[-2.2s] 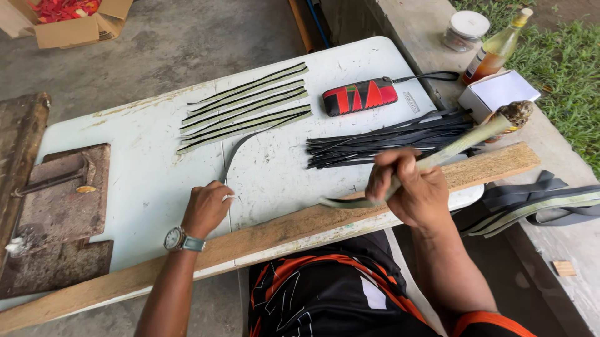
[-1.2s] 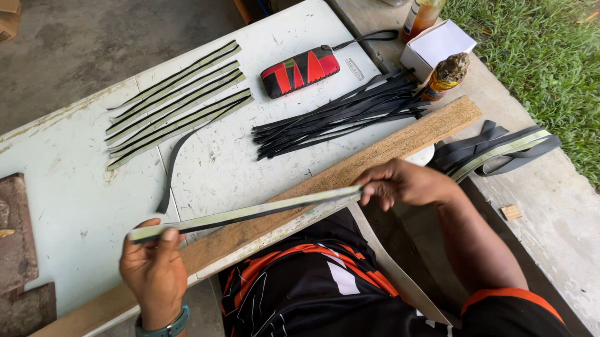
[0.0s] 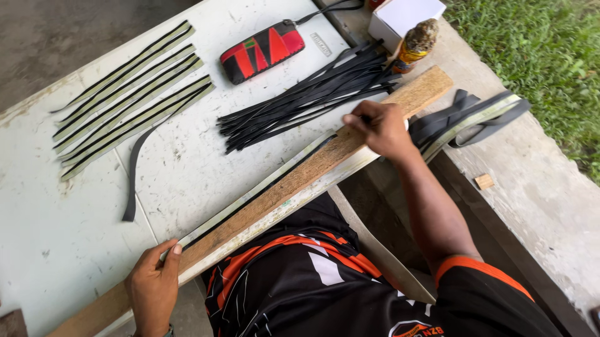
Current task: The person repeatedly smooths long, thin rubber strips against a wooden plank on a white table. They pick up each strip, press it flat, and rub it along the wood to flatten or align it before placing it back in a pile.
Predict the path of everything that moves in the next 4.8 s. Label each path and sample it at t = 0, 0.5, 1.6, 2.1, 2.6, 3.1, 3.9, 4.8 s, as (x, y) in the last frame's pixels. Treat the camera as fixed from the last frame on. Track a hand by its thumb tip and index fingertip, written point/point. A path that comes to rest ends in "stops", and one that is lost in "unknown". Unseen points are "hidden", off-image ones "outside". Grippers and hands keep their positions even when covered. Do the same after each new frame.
long black rubber strip with pale green glued side: (260, 189) (265, 197) (259, 191) (254, 195) (253, 192) (244, 200) (270, 187) (266, 183)
left hand: (178, 247)/(174, 242) (167, 241)/(164, 236) (346, 135)/(344, 127) (343, 139)/(345, 133) (342, 141)/(342, 137) (331, 148)/(339, 146) (354, 135)/(356, 133) (338, 151)/(337, 150)
right hand: (347, 119)/(355, 125) (343, 140)/(335, 117) (376, 117)/(385, 108) (357, 130)/(354, 113) (352, 136)/(349, 112) (355, 143)/(348, 127) (386, 150)/(394, 129) (380, 156)/(356, 129)

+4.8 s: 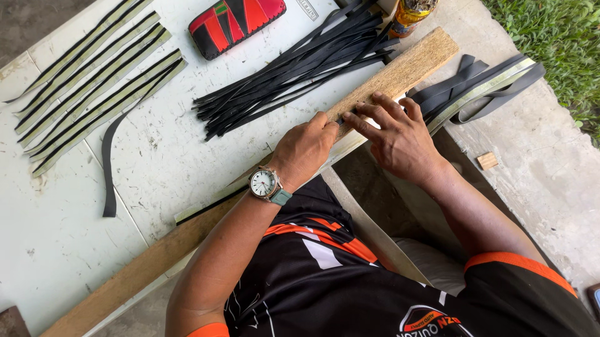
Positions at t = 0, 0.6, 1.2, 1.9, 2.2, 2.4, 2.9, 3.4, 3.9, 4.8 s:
long black rubber strip with pale green glued side: (251, 176) (247, 178) (246, 174) (269, 167) (274, 166) (276, 168) (275, 167) (268, 172) (266, 170) (270, 165)
left hand: (326, 137)/(326, 136) (302, 157)/(306, 145) (300, 155)/(301, 150) (279, 170)/(285, 160) (282, 171)/(283, 164) (267, 179)/(274, 169) (261, 178)/(269, 171) (241, 193)/(252, 183) (244, 190)/(250, 182) (247, 188)/(252, 177)
right hand: (371, 140)/(345, 113) (357, 149)/(331, 124) (345, 152)/(315, 132) (328, 168)/(301, 146) (316, 172)/(291, 151) (317, 175)/(289, 154) (313, 179)/(280, 159) (300, 189)/(268, 167) (291, 191)/(263, 170) (356, 151)/(325, 126)

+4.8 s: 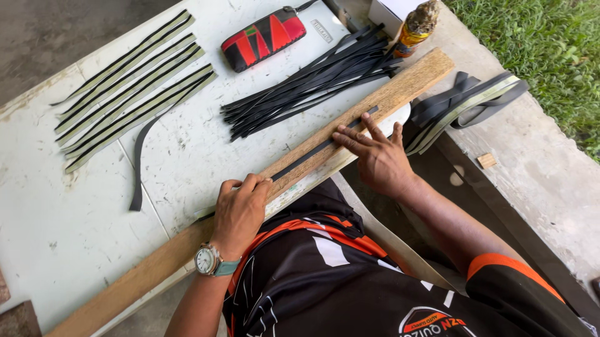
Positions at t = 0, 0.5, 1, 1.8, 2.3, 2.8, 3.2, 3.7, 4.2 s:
long black rubber strip with pale green glued side: (285, 169) (288, 176) (336, 134) (339, 129) (337, 127) (334, 130) (332, 127) (330, 132) (334, 125)
left hand: (263, 191)/(267, 180) (272, 188)/(275, 176) (310, 153)/(311, 148) (302, 164)/(305, 156) (284, 173)/(291, 165) (276, 176)/(283, 169) (272, 178)/(278, 168) (261, 186)/(266, 177) (260, 183)/(266, 178)
right hand: (365, 157)/(336, 134) (387, 123)/(379, 122) (354, 159)/(329, 133) (341, 161)/(319, 142) (333, 167)/(312, 146) (322, 174)/(298, 153) (311, 184)/(290, 161) (307, 184)/(280, 166) (299, 190)/(274, 167)

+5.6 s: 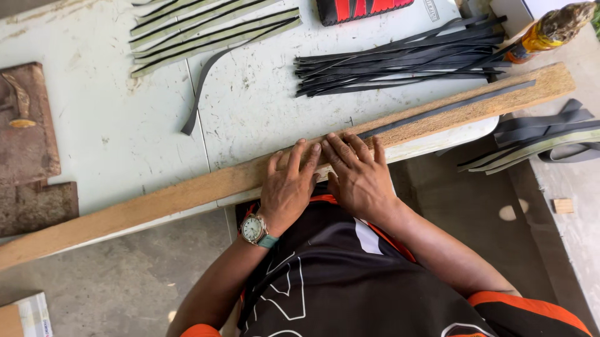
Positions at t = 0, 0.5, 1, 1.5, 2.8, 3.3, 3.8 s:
long black rubber strip with pale green glued side: (405, 121) (402, 114) (405, 111) (431, 114) (408, 115) (405, 111) (416, 106)
left hand: (315, 174)/(317, 146) (311, 170)/(318, 138) (320, 167)/(314, 143) (412, 144)/(409, 113) (323, 160)/(313, 129) (324, 153)/(323, 132) (328, 154)/(325, 134)
right hand: (334, 174)/(326, 143) (437, 121)/(441, 92) (525, 78)/(542, 52) (438, 134)/(445, 101) (406, 144)/(411, 115) (401, 134)/(401, 107) (529, 83)/(533, 59)

